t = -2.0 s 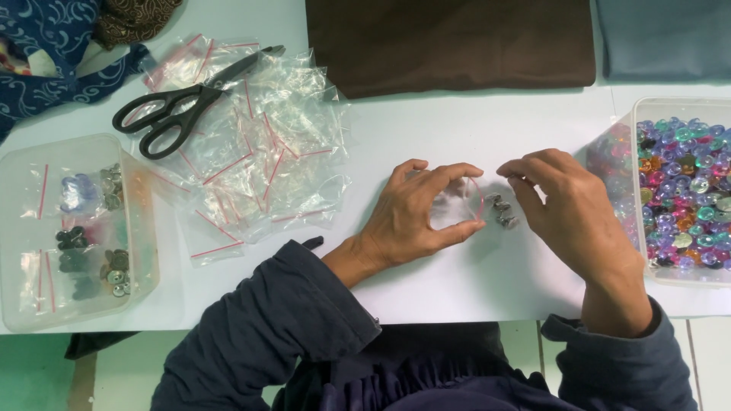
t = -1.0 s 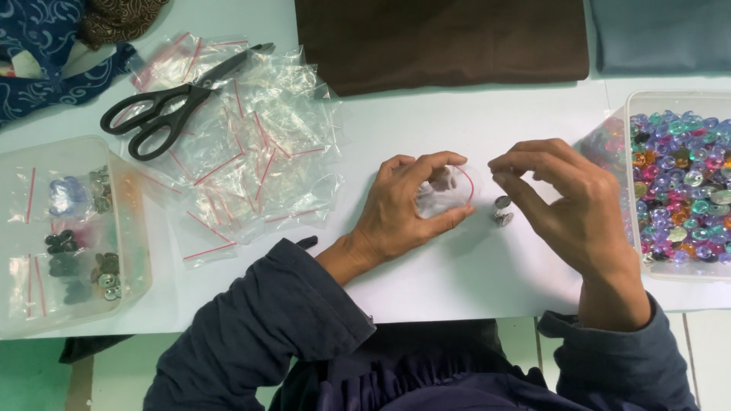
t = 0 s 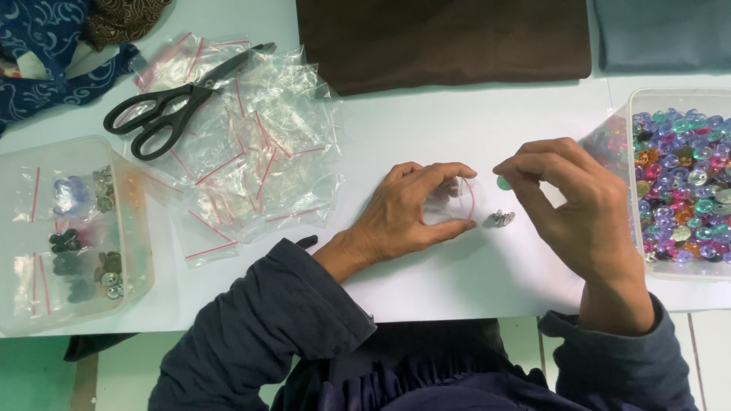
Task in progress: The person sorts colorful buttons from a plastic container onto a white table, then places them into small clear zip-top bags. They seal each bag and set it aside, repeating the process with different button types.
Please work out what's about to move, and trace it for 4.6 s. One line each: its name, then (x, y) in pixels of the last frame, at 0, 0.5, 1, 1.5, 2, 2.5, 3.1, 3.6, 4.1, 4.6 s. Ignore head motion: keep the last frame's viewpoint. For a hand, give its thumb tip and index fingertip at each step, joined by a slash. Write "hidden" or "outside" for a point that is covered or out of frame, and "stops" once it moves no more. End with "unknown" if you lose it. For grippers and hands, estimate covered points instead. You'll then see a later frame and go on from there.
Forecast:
small clear zip-top bag: (451, 199) (414, 151) (451, 200) (411, 142) (449, 190) (470, 171) (474, 155) (482, 162) (474, 158) (473, 145)
silver metal button: (498, 218) (496, 205) (493, 192) hidden hidden hidden hidden hidden hidden hidden
silver metal button: (507, 218) (507, 218) (499, 207) (491, 196) (484, 185) hidden hidden hidden hidden hidden
left hand: (470, 230)/(470, 177) (444, 172)/(419, 113) (474, 233)/(473, 176) (437, 163)/(408, 105) (476, 221)/(468, 162) (457, 188)/(463, 147) (454, 176)/(456, 164) (458, 189)/(460, 176) (453, 178)/(454, 164) (449, 182)/(455, 146)
right hand: (509, 171)/(504, 171) (487, 225)/(472, 197) (488, 206)/(486, 182) (495, 217)/(488, 198) (489, 193)/(486, 182) (494, 173)/(495, 164) (472, 180)/(477, 175) (479, 172)/(476, 166) (463, 191)/(467, 166) (478, 172)/(478, 141)

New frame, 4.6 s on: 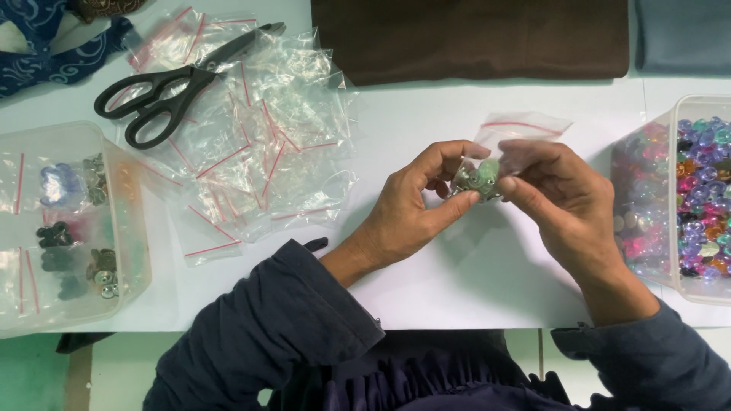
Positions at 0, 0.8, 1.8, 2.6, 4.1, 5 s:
small clear zip-top bag: (503, 155) (495, 161) (503, 176) (484, 176) (488, 195) (473, 193)
left hand: (475, 196)/(484, 157) (461, 170)/(486, 168) (478, 191)/(471, 192) (471, 199)/(465, 177) (484, 209)/(486, 207) (473, 178)/(467, 177)
right hand: (504, 185)/(507, 150) (503, 184)/(509, 149) (491, 191)/(489, 186) (486, 201)/(485, 187) (492, 195)/(496, 185) (512, 178)/(512, 169)

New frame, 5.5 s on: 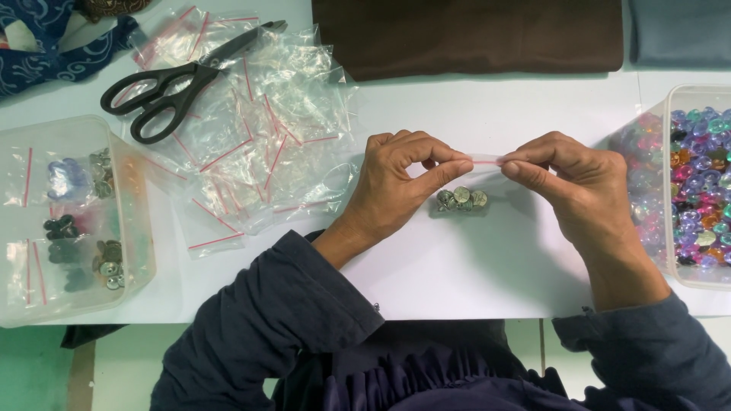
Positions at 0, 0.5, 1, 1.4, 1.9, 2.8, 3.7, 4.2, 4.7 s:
small clear zip-top bag: (468, 185) (472, 185) (470, 187) (481, 186) (477, 187) (482, 180) (262, 239) (8, 290) (1, 268)
left hand: (467, 168)/(465, 172) (470, 173)/(465, 178) (467, 164)/(466, 166) (478, 178)/(472, 181) (475, 171)/(471, 174) (477, 175)/(473, 162) (192, 281)/(183, 278) outside outside/(1, 307)
right hand: (506, 171)/(510, 165) (509, 172)/(513, 169) (504, 178)/(510, 173) (490, 184)/(490, 171) (505, 173)/(511, 170) (465, 199)/(469, 194) (322, 231)/(305, 186) (25, 279)/(15, 249) outside

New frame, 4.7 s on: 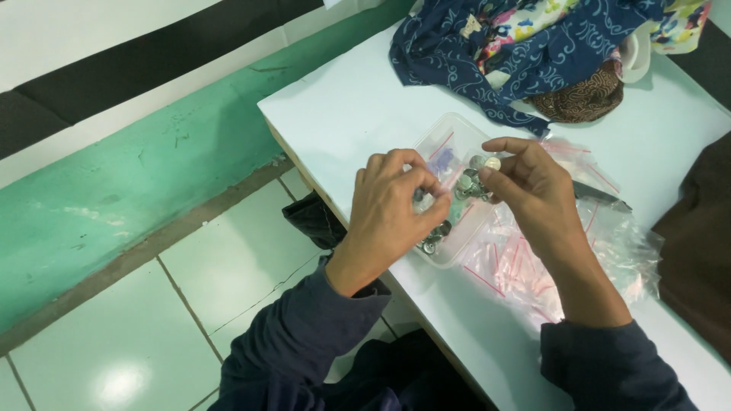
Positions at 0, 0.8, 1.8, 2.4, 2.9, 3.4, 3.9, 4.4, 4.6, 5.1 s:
small clear zip-top bag: (459, 183) (441, 188) (475, 201) stops
left hand: (448, 199)/(432, 198) (465, 240)/(462, 220) (426, 185)/(418, 186) (520, 225)/(507, 216) outside outside outside outside outside outside
right hand: (482, 173)/(485, 146) (454, 180)/(427, 189) (483, 200)/(474, 192) (575, 251)/(576, 234) outside outside outside outside outside outside

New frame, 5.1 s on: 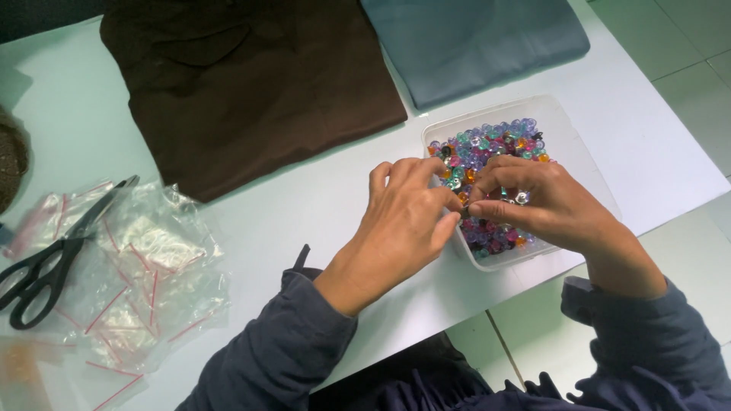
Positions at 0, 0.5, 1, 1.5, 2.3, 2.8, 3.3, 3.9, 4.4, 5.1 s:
dark bronze button: (465, 212) (365, 252) (361, 249) stops
left hand: (454, 216)/(454, 211) (362, 250)/(357, 253) (433, 219)/(430, 209) (467, 195)/(469, 199) (452, 200)/(463, 192) (360, 233)/(357, 235) (366, 222)/(367, 223) (482, 205)/(482, 205) (469, 194)/(470, 196) (363, 238)/(361, 246)
right hand: (472, 212)/(472, 211) (380, 251)/(377, 247) (452, 234)/(449, 220) (487, 204)/(489, 205) (477, 200)/(478, 189) (380, 237)/(376, 233) (381, 248)/(373, 241) (509, 204)/(518, 215) (486, 198)/(484, 190) (378, 237)/(377, 234)

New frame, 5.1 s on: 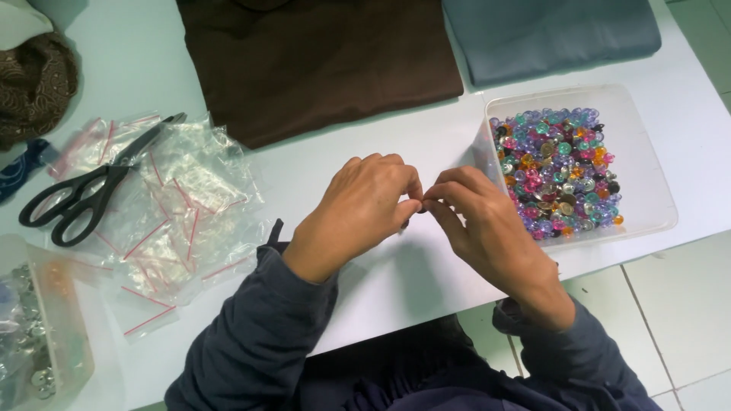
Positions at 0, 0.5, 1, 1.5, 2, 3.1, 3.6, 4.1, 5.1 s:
dark bronze button: (423, 207) (411, 210) (402, 213) (402, 213) hidden hidden hidden hidden hidden
left hand: (411, 203)/(407, 210) (415, 188)/(418, 186) (539, 199)/(543, 200) (528, 197)/(531, 202) (446, 201)/(436, 202) (535, 153)/(547, 156) (528, 154)/(526, 152) (527, 144)/(521, 141) (442, 172)/(440, 171)
right hand: (430, 202)/(429, 199) (438, 213)/(431, 211) (567, 219)/(562, 217) (553, 197)/(557, 192) (454, 202)/(454, 193) (576, 158)/(565, 148) (553, 162)/(547, 156) (538, 152)/(546, 145) (459, 197)/(448, 192)

